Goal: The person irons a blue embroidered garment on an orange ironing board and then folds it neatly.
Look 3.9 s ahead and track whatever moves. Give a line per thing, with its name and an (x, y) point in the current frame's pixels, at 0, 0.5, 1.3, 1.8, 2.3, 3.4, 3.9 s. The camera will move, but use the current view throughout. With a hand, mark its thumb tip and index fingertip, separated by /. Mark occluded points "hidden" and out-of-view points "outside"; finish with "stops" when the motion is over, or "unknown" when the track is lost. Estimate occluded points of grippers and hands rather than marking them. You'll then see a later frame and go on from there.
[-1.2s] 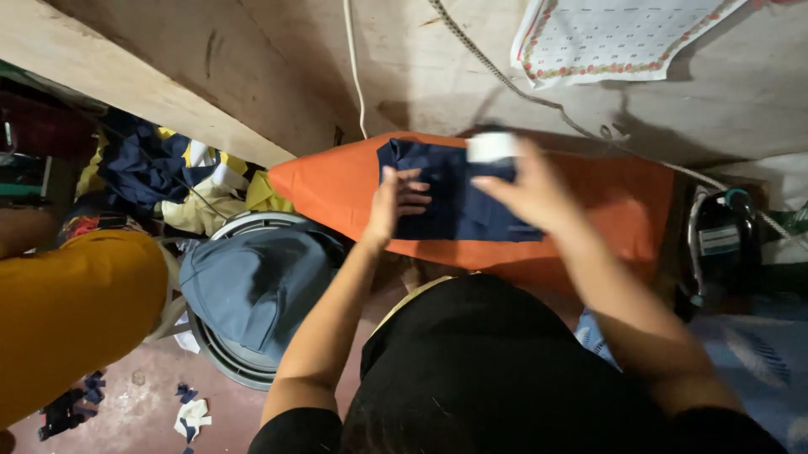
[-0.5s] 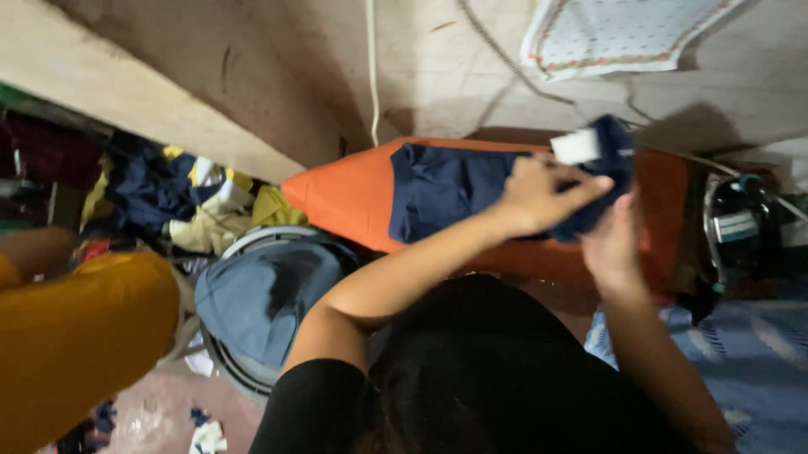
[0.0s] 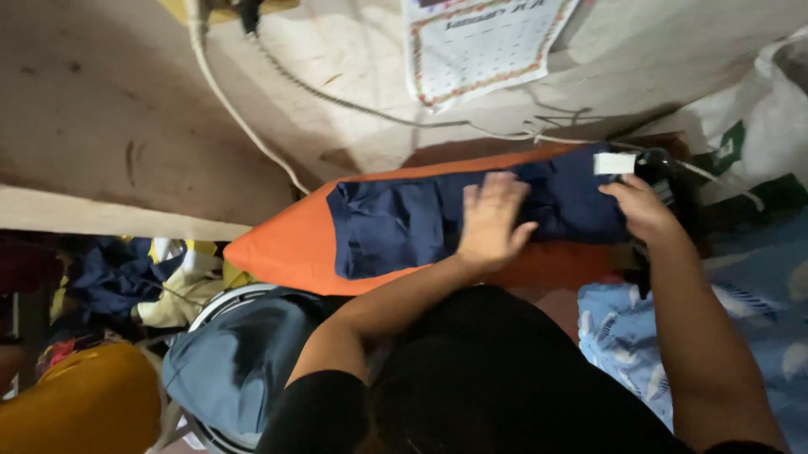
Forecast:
navy blue embroidered garment: (482, 212) (460, 210) (398, 222) (390, 225) (395, 228) (361, 233) (363, 233)
left hand: (536, 227)/(527, 192) (473, 214)/(467, 191) (344, 219)/(338, 223) (360, 223)/(328, 222) (362, 226)/(352, 226) (371, 259)/(354, 237) (335, 229)/(319, 209)
right hand: (601, 187)/(599, 174) (543, 180)/(538, 153) (400, 238)/(397, 201) (422, 217)/(426, 185) (423, 217)/(425, 186) (419, 215)/(433, 191) (358, 239)/(346, 199)

